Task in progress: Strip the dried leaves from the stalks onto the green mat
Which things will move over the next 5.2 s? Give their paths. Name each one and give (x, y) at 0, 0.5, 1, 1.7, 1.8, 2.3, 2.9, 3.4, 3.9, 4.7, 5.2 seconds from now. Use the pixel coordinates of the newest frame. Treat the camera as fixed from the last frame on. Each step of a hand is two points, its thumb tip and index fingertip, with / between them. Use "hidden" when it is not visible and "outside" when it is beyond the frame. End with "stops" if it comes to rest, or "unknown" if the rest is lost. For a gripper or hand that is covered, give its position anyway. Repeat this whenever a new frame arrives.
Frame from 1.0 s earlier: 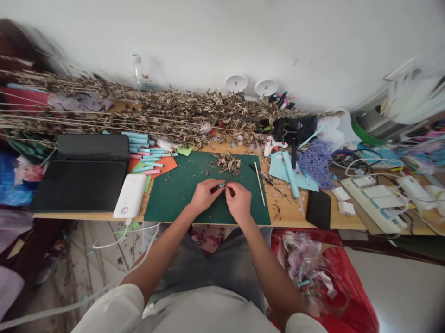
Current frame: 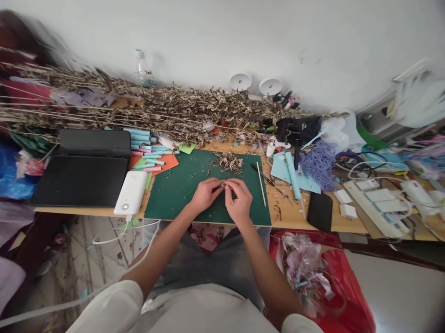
left hand: (224, 188)/(227, 187) (226, 188)/(228, 183) (225, 188)/(229, 184) (224, 187)/(228, 185) (224, 187)/(228, 184) (224, 188)/(229, 184) (225, 187)/(227, 184) (225, 186)/(225, 183) (222, 183)/(224, 176) (222, 186)/(225, 183) (221, 185)/(224, 184)
right hand: (228, 187)/(224, 183) (236, 185)/(232, 185) (229, 185)/(224, 185) (225, 185)/(223, 184) (225, 186)/(221, 185) (225, 185)/(222, 184) (229, 185)/(227, 178) (239, 177)/(235, 177) (237, 190)/(233, 191) (225, 184)/(221, 184) (224, 183)/(222, 181)

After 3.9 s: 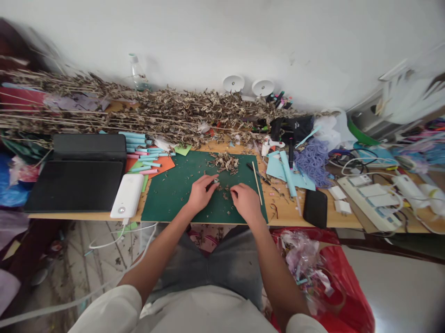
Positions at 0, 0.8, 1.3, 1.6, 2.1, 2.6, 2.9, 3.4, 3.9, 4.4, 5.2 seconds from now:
thin wooden stick: (257, 183) (257, 183) (257, 183) (253, 169) (251, 176) (233, 177) (231, 175) (224, 173) (230, 171) (226, 168) (227, 167)
right hand: (233, 191)/(230, 192) (221, 185)/(217, 185) (220, 184)/(218, 182) (247, 179)/(249, 177) (247, 177)/(247, 175) (233, 177)/(230, 177) (232, 176)/(229, 175) (225, 177)/(220, 177) (231, 173)/(225, 175) (227, 174)/(221, 176) (226, 173)/(221, 176)

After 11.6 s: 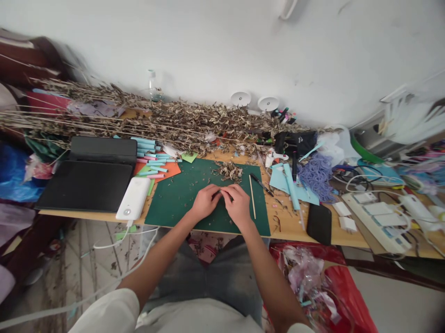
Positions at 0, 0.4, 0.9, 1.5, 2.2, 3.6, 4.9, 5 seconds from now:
thin wooden stick: (252, 197) (252, 197) (252, 197) (252, 197) (252, 197) (252, 183) (253, 197) (253, 197)
right hand: (225, 191)/(219, 190) (224, 192)/(221, 193) (224, 191)/(219, 187) (224, 190)/(220, 192) (224, 191)/(219, 192) (245, 184)/(249, 175) (222, 191)/(217, 189) (221, 191)/(216, 189)

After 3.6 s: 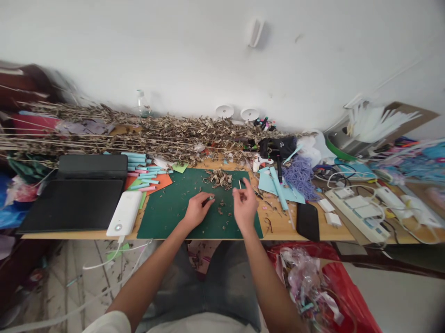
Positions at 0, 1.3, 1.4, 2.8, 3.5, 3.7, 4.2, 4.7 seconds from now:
thin wooden stick: (241, 188) (243, 201) stops
light blue paper tube: hidden hidden hidden hidden hidden hidden (172, 181) (198, 189)
left hand: (213, 199)/(215, 198) (211, 199)/(217, 197) (210, 200)/(217, 197) (161, 185)/(161, 183) (152, 179)/(152, 179) (154, 180)/(153, 178) (176, 182)/(178, 177) (194, 185)/(195, 184)
right hand: (234, 189)/(237, 180) (213, 197)/(208, 197) (212, 198)/(208, 196) (252, 215)/(251, 212) (256, 211)/(253, 209) stops

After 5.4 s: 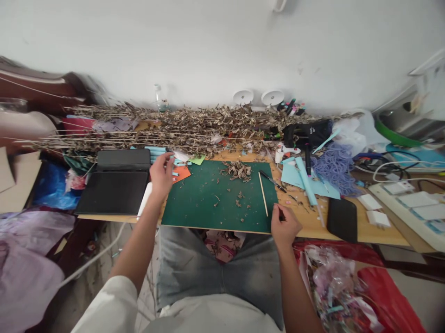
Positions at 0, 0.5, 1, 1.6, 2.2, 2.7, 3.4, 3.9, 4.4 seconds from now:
light blue paper tube: hidden hidden hidden hidden hidden (220, 175) (233, 187) (238, 192) (237, 192)
left hand: (174, 160)/(176, 156) (162, 171)/(166, 169) (173, 173)/(180, 167) (183, 165)/(187, 160) (172, 156)/(176, 153) (224, 179)/(225, 176) (234, 189)/(235, 187) (239, 195)/(240, 192) (238, 195)/(240, 192)
right hand: (277, 207)/(275, 205) (277, 206)/(274, 205) (277, 207)/(274, 204) (276, 207)/(274, 204) (276, 206)/(273, 204) (275, 207)/(272, 204) (246, 195)/(240, 196) (243, 192)/(237, 191) (240, 192)/(237, 192)

